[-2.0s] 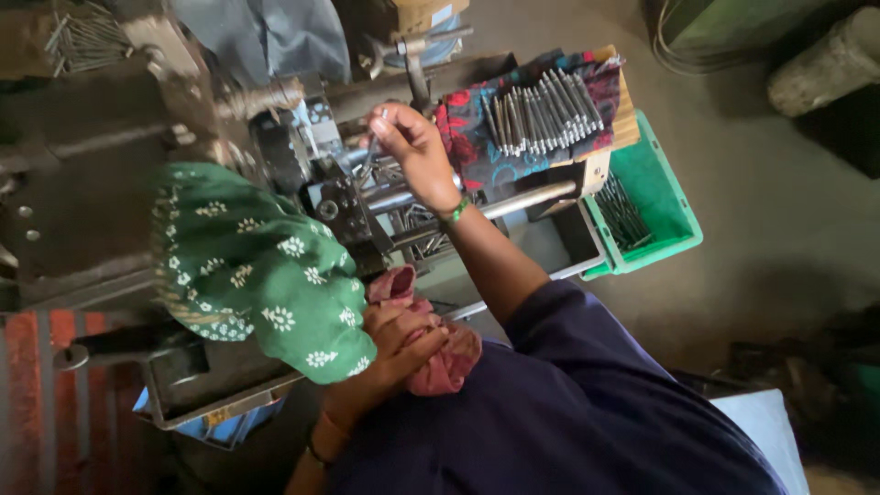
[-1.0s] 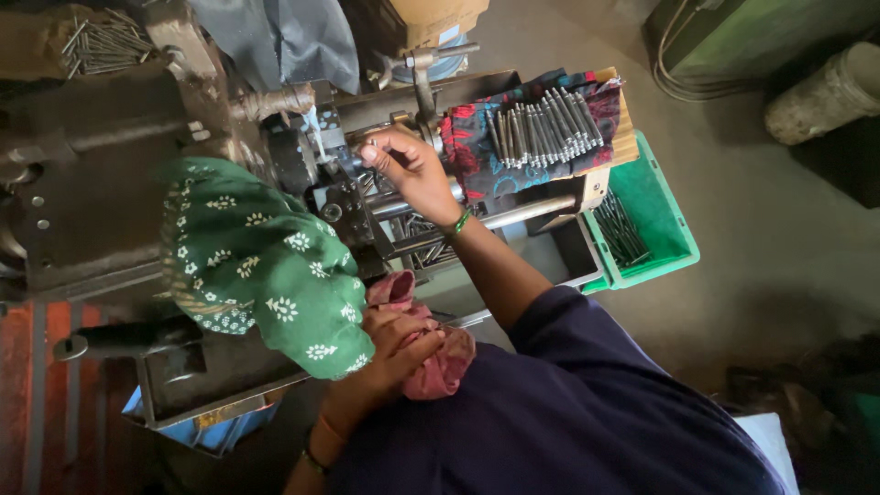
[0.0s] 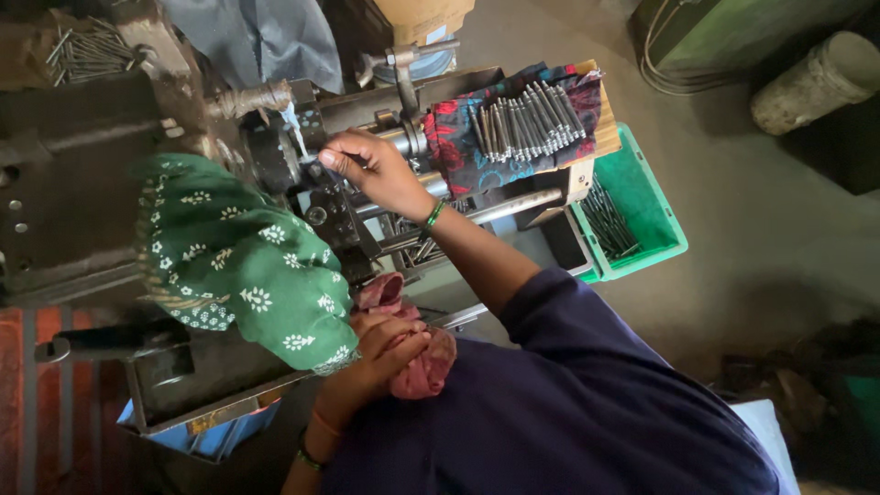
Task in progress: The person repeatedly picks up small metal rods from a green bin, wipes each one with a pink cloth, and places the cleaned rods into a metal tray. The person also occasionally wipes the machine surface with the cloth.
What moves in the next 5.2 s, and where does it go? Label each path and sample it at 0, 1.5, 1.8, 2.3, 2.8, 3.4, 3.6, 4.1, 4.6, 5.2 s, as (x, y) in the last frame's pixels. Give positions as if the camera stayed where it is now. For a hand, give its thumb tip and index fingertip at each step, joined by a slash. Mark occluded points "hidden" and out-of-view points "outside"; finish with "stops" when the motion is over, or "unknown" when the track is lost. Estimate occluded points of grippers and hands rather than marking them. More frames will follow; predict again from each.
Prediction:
pink cloth: (413, 346) (415, 349) (414, 347) (414, 348) (419, 350) (420, 331) (424, 329) (414, 334) (415, 330) (403, 328)
small metal rod: hidden (363, 143) (333, 148) (331, 151) (318, 158) hidden hidden hidden hidden hidden
left hand: (410, 349)/(424, 336) (414, 349)/(428, 337) (414, 349)/(427, 337) (415, 350)/(427, 339) (418, 349)/(434, 339) (426, 345)/(437, 329) (429, 342)/(437, 327) (421, 333)/(421, 317) (431, 332)/(427, 316) (435, 338)/(426, 323)
right hand: (324, 160)/(329, 162) (389, 132)/(376, 128) (370, 141)/(353, 137) (362, 144)/(344, 138) (348, 156)/(317, 144) (419, 193)/(416, 158) (503, 211)/(503, 193) (659, 208)/(656, 201) (604, 220)/(598, 215) (598, 203)/(594, 201)

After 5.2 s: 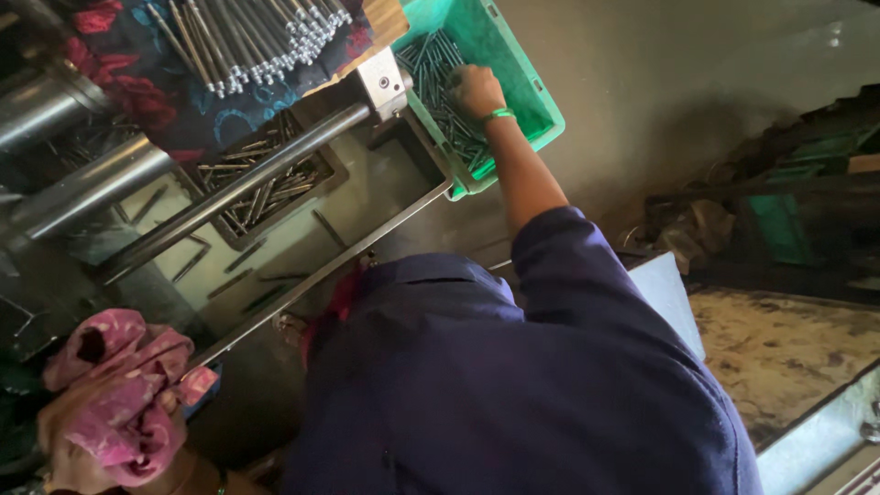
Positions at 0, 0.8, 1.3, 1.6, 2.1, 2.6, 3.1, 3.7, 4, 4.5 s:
pink cloth: (124, 396) (149, 345) (344, 263) (334, 276) (349, 297) (344, 296) (293, 298) (301, 298) (293, 284) (242, 328)
bunch of metal rods: hidden (458, 109) (347, 243) (338, 254) (327, 237) (338, 229) (303, 272) (310, 265) (318, 248) (322, 194)
left hand: (196, 377)/(163, 373) (249, 338)/(218, 326) (379, 262)/(354, 236) (356, 278)/(345, 254) (346, 273)/(342, 263) (332, 278)/(334, 265) (323, 285)/(311, 264) (286, 275)/(297, 279) (286, 270)/(284, 258) (228, 314)/(244, 315)
right hand: (456, 88)/(453, 87) (462, 94)/(455, 75) (357, 251)/(344, 244) (350, 244)/(338, 240) (338, 259)/(304, 221) (336, 246)/(310, 232) (330, 297)/(293, 283) (332, 266)/(318, 259) (331, 251)/(319, 242) (317, 200)/(301, 194)

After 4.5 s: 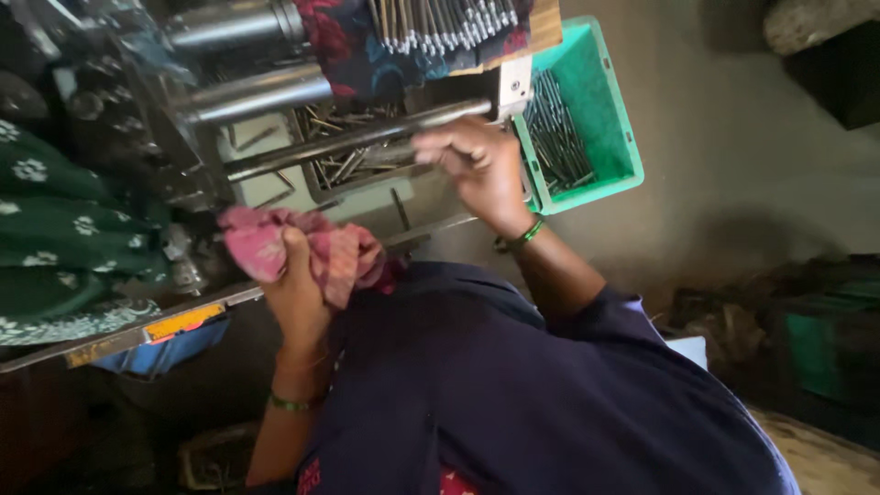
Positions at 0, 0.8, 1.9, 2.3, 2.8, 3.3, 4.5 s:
pink cloth: (305, 250) (319, 276) (310, 287) (314, 276) (323, 269) (318, 273) (467, 210)
left hand: (300, 233)/(311, 239) (298, 265)/(309, 257) (288, 271)/(298, 263) (298, 258)/(308, 249) (308, 251)/(316, 243) (304, 257)/(312, 248) (473, 212)/(465, 167)
right hand: (425, 154)/(417, 141) (398, 73)/(372, 24) (539, 108)/(525, 95) (543, 99)/(541, 88) (510, 107)/(523, 108) (507, 104)/(515, 98) (502, 189)/(486, 157)

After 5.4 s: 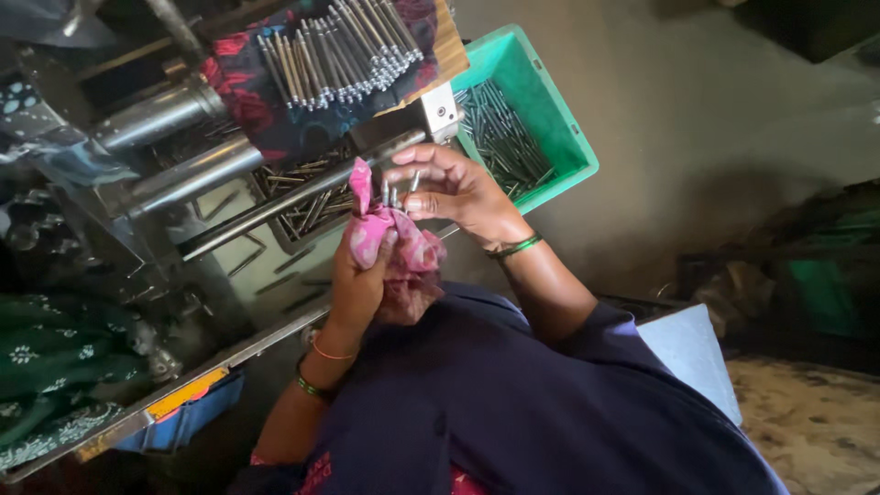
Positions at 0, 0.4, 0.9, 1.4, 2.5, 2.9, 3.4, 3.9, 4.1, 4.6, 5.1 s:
pink cloth: (392, 250) (380, 254) (302, 267) (246, 327) (203, 360) (188, 364) (188, 373) (193, 373) (190, 373) (183, 365) (157, 356)
small metal rod: hidden hidden hidden hidden outside (75, 126) (29, 152) outside hidden hidden hidden
bunch of metal rods: (393, 194) (389, 201) (347, 51) (318, 54) hidden hidden hidden hidden hidden hidden hidden
left hand: (393, 235)/(386, 213) (387, 239)/(382, 215) (309, 253)/(297, 244) (257, 317)/(222, 310) (182, 361)/(172, 342) (171, 363)/(161, 351) (179, 370)/(164, 356) (186, 372)/(167, 355) (181, 368)/(166, 354) (179, 366)/(157, 347) (195, 354)/(143, 345)
right hand: (414, 203)/(397, 167) (385, 215)/(375, 204) (331, 37)/(341, 18) (295, 42)/(303, 11) outside/(1, 160) (68, 119)/(74, 114) (66, 133)/(51, 127) (11, 173)/(3, 154) outside (16, 182)/outside (50, 192)/(11, 154)

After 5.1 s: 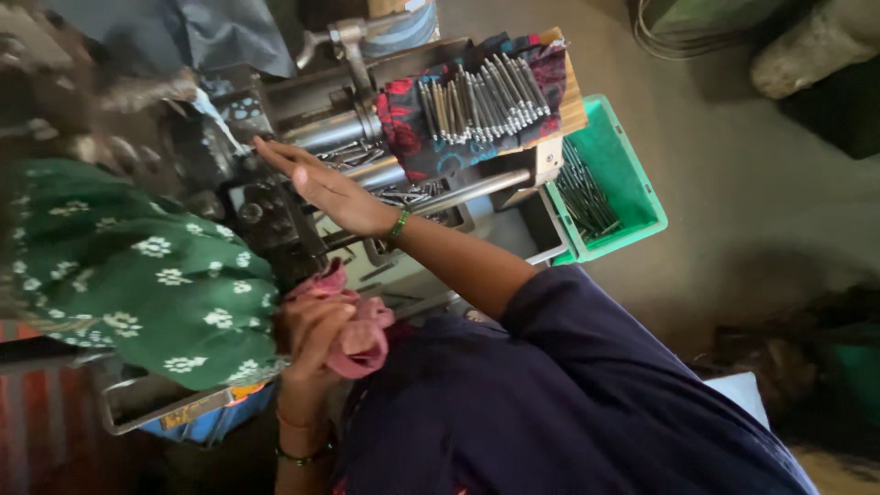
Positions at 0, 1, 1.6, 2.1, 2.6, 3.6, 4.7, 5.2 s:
pink cloth: (346, 326) (449, 266) (490, 251) (503, 241) (417, 296) (454, 289) (486, 225) (478, 237)
left hand: (368, 331)/(346, 312) (460, 284)/(451, 257) (499, 252)/(471, 236) (485, 246)/(497, 231) (401, 291)/(393, 268) (428, 292)/(437, 271) (499, 229)/(490, 213) (462, 229)/(488, 228)
right hand: (297, 179)/(258, 148) (530, 272)/(495, 209) (580, 305)/(506, 266) (568, 255)/(523, 216) (596, 166)/(589, 159) (570, 176)/(571, 170) (535, 276)/(536, 217) (529, 302)/(527, 292)

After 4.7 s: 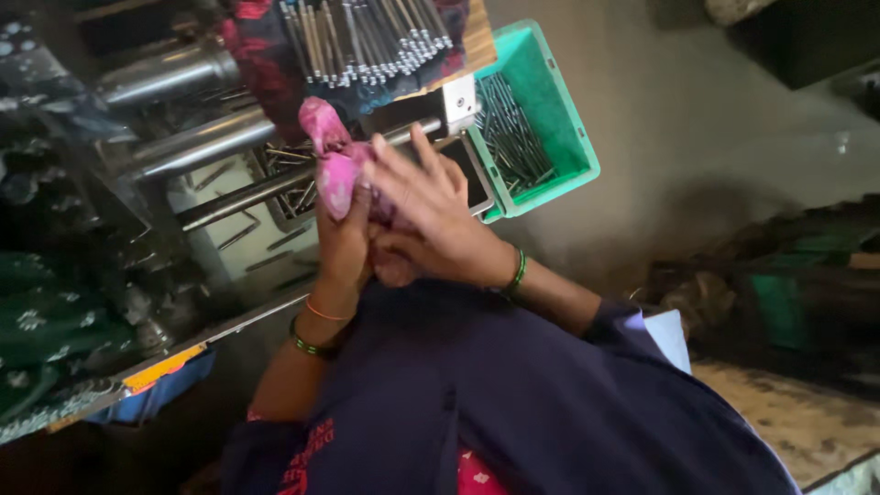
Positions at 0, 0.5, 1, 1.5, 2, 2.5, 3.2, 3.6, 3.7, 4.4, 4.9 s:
pink cloth: (351, 179) (343, 193) (387, 195) (387, 206) (324, 228) (307, 254) (274, 231) (366, 210) (394, 216) (346, 242) (312, 266)
bunch of metal rods: hidden (354, 208) (418, 203) (413, 169) (407, 133) outside hidden hidden hidden hidden hidden
left hand: (363, 183)/(358, 164) (321, 184)/(355, 182) (371, 172)/(397, 150) (392, 197)/(399, 179) (310, 214)/(320, 199) (287, 239)/(292, 224) (255, 231)/(278, 203) (353, 211)/(362, 193) (380, 221)/(389, 201) (337, 238)/(335, 225) (362, 277)/(309, 247)
right hand: (392, 239)/(374, 173) (391, 267)/(379, 258) (430, 192)/(429, 169) (419, 205)/(414, 156) (408, 137)/(397, 97) outside (365, 253)/(332, 185) (415, 240)/(403, 228) (422, 229)/(417, 213) (494, 111)/(479, 106) (473, 101)/(474, 101)

